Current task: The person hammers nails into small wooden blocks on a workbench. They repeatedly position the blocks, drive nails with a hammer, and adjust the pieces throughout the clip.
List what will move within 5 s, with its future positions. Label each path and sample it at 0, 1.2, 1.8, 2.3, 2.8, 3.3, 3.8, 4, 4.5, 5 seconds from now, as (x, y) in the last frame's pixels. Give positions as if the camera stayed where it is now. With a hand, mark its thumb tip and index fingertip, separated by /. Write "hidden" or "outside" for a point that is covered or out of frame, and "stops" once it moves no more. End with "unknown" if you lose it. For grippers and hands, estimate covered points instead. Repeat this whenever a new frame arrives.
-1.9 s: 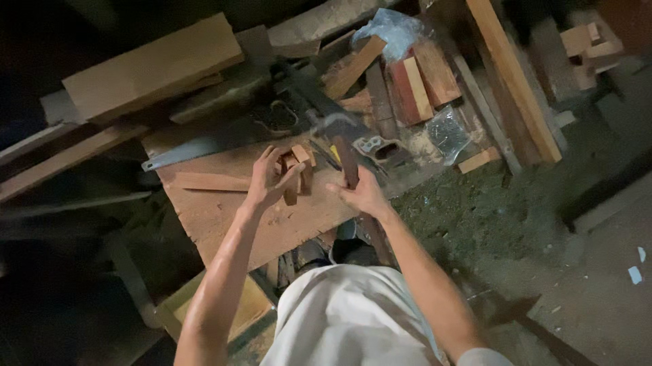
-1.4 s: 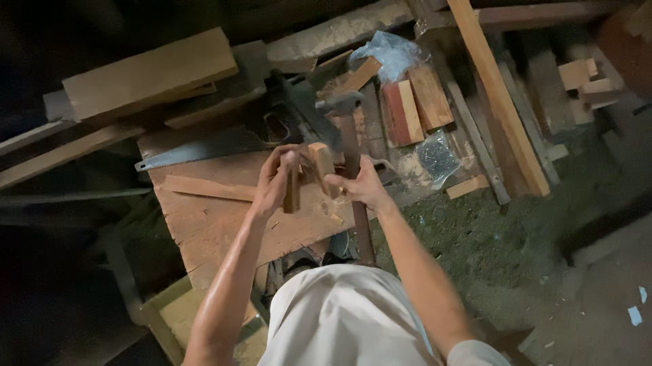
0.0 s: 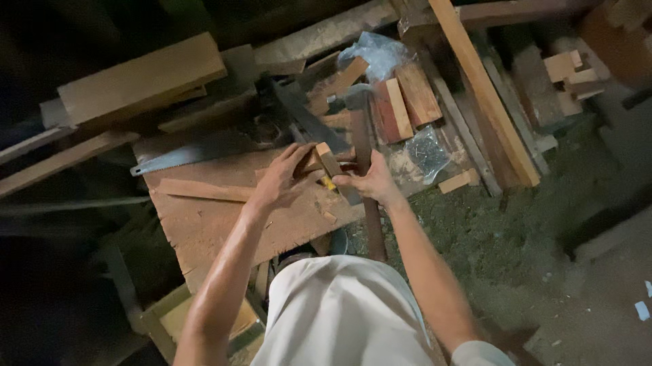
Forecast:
claw hammer with wooden handle: (364, 168) (341, 169) (296, 185) (282, 188) (292, 175) (284, 169) (271, 166) (277, 155) (273, 163) (268, 165)
small wooden block: (304, 165) (282, 175) (267, 203) (276, 204) (273, 204) hidden hidden hidden hidden hidden
small wooden block: (337, 173) (311, 175) (275, 192) (275, 197) (275, 197) (267, 191) (255, 188) (254, 188) (255, 184) (258, 182)
left hand: (319, 177)/(310, 147) (299, 191)/(289, 156) (269, 200)/(256, 179) (271, 192)/(264, 181) (266, 190)/(257, 178) (257, 189)/(249, 182) (256, 191)/(245, 188) (255, 188)/(255, 190) (252, 182)/(253, 186) (254, 181)/(256, 185)
right hand: (335, 180)/(341, 163) (311, 187)/(320, 167) (270, 206)/(286, 176) (272, 208)/(282, 177) (276, 192)/(279, 169) (265, 187)/(273, 164) (252, 183)/(260, 163) (260, 162)/(272, 158) (273, 172)/(274, 164) (269, 174)/(267, 163)

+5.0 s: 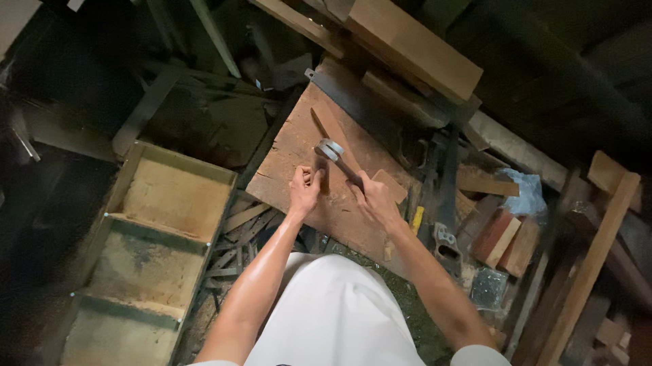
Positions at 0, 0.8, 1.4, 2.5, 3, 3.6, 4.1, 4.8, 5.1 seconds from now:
claw hammer with wooden handle: (356, 179) (358, 169) (356, 176) (382, 174) (378, 165) (378, 168) (377, 173) (352, 173) (338, 170)
small wooden block: hidden hidden hidden (319, 162) (340, 166) (341, 167) (307, 165) hidden hidden
small wooden block: (320, 173) (320, 168) (321, 171) (293, 181) (310, 181) (310, 182) (302, 155) (304, 147) (300, 152)
left hand: (321, 170)/(315, 172) (322, 169)/(316, 174) (323, 169)/(314, 172) (294, 150)/(298, 159) (303, 149)/(316, 160) (305, 150)/(316, 162) (310, 172)/(299, 145) (308, 163)/(298, 138) (308, 163)/(301, 143)
right hand: (350, 185)/(355, 177) (358, 176)/(358, 164) (354, 183)/(356, 172) (361, 176)/(373, 186) (347, 165)/(366, 159) (348, 165)/(364, 160) (373, 162)/(371, 162) (347, 180)/(347, 173) (334, 175)/(339, 170)

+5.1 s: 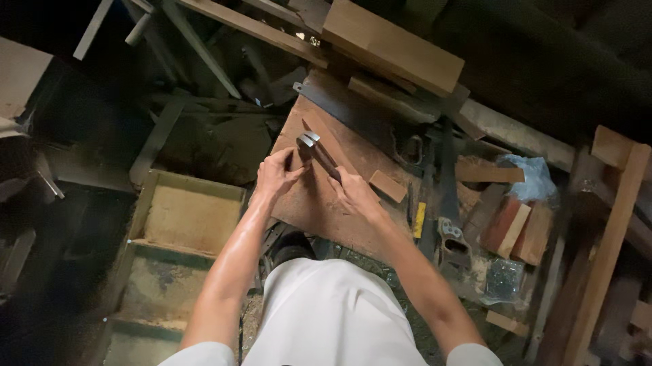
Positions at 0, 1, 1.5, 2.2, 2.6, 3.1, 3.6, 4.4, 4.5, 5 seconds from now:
claw hammer with wooden handle: (333, 173) (347, 159) (355, 177) (398, 201) (410, 227) (424, 264) (392, 256) (342, 230) stops
small wooden block: hidden hidden hidden (362, 188) (383, 214) (361, 190) (344, 175) (273, 177) (272, 178) (283, 187)
small wooden block: (295, 160) (297, 156) (301, 156) (323, 190) (344, 212) (332, 206) (332, 201) (282, 202) (283, 203) (289, 207)
left hand: (305, 169)/(296, 151) (304, 167)/(294, 149) (306, 169)/(294, 150) (324, 169)/(326, 187) (356, 201)/(355, 201) (331, 185)/(333, 193) (321, 180)/(321, 177) (264, 193)/(268, 184) (264, 193)/(267, 183) (274, 196)/(277, 184)
right hand: (330, 178)/(334, 172) (339, 161)/(345, 156) (350, 178)/(356, 179) (375, 192)/(384, 191) (387, 218)/(399, 218) (408, 255)/(419, 257) (372, 252)/(387, 250) (330, 238)/(337, 229) stops

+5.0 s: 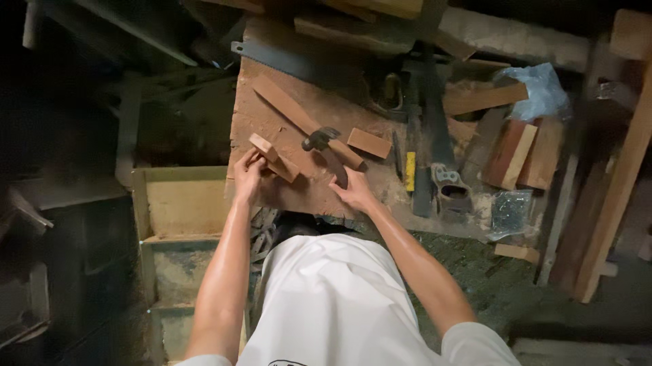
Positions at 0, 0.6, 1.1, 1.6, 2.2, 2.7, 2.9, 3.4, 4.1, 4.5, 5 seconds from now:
claw hammer with wooden handle: (340, 176) (366, 175) (388, 170) (421, 181) (403, 150) (361, 145) (359, 145) (360, 146) (347, 133) (313, 127) (300, 129)
small wooden block: (265, 149) (273, 157) (276, 156) stops
small wooden block: (281, 168) (292, 173) (305, 176) stops
small wooden block: (369, 143) (369, 143) (369, 143) (367, 148) (304, 125) (249, 157) (261, 163) (287, 158) (293, 153) stops
left hand: (263, 159)/(263, 146) (273, 161)/(269, 156) (292, 122)/(293, 113) (365, 156)/(372, 136) (314, 126)/(297, 109) (259, 149)/(234, 135) (256, 143)/(251, 138) (269, 144)/(270, 139) (271, 138)/(274, 132) stops
right hand: (331, 186)/(335, 178) (346, 181)/(356, 172) (367, 169)/(375, 168) (401, 171)/(412, 167) (378, 147)/(390, 144) (335, 146)/(347, 137) (334, 147)/(346, 138) (334, 146)/(347, 139) (321, 137)/(330, 126) (292, 139)/(300, 127) (289, 135)/(286, 123)

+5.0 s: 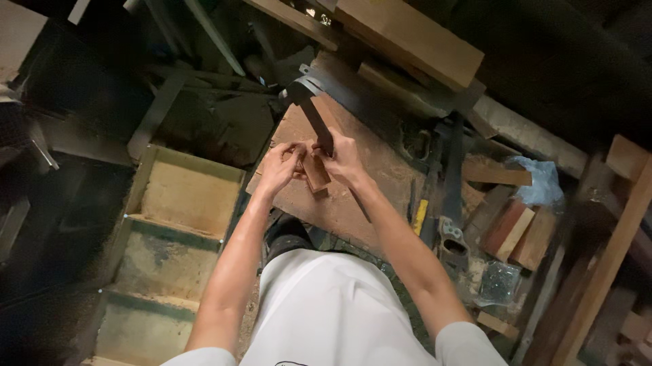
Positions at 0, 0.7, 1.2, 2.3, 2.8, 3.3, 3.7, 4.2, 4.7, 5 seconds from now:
claw hammer with wooden handle: (329, 147) (324, 149) (325, 148) (346, 152) (350, 169) (353, 174) (354, 170) (343, 147) (316, 130) (307, 124)
small wooden block: (310, 161) (310, 161) (310, 161) (310, 161) (311, 142) (314, 142) (316, 145) hidden hidden hidden
small wooden block: (320, 193) (320, 193) (320, 193) (320, 193) (317, 168) (320, 170) (322, 168) (318, 172) stops
small wooden block: (314, 169) (314, 167) (315, 167) (303, 155) (304, 170) (305, 172) (307, 172) (315, 162) (300, 154) (299, 151)
left hand: (302, 148)/(305, 147) (303, 144)/(305, 146) (302, 144)/(305, 146) (313, 160)/(311, 146) (319, 179)/(314, 160) (321, 178)/(318, 159) (323, 175)/(319, 158) (309, 142)/(303, 137) (291, 136)/(286, 136) (287, 136)/(283, 133)
right hand: (317, 150)/(319, 138) (318, 149)/(320, 141) (322, 152)/(319, 143) (328, 148)/(331, 144) (331, 167)/(333, 164) (334, 170)/(339, 166) (334, 167)/(340, 164) (322, 139)/(326, 138) (300, 130)/(308, 116) (297, 126)/(300, 117)

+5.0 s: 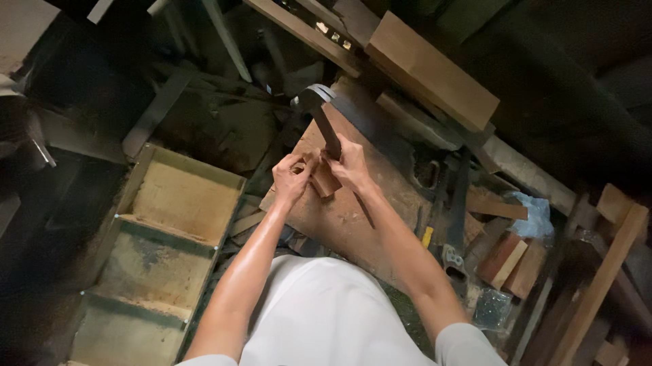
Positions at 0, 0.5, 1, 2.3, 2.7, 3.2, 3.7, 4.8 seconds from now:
claw hammer with wooden handle: (335, 153) (331, 152) (327, 156) (330, 153) (332, 154) (341, 155) (355, 176) (352, 174)
left hand: (312, 161)/(307, 157) (317, 165)/(311, 156) (317, 164)/(309, 145) (323, 159)/(317, 142) (321, 159)/(317, 147) (323, 154)/(318, 153) (326, 159)/(319, 156) (324, 161)/(322, 157)
right hand: (325, 153)/(329, 145) (328, 158)/(327, 147) (327, 161)/(326, 148) (332, 163)/(330, 149) (333, 167)/(329, 148) (331, 158)/(337, 153) (335, 173)/(348, 160) (332, 177)/(345, 172)

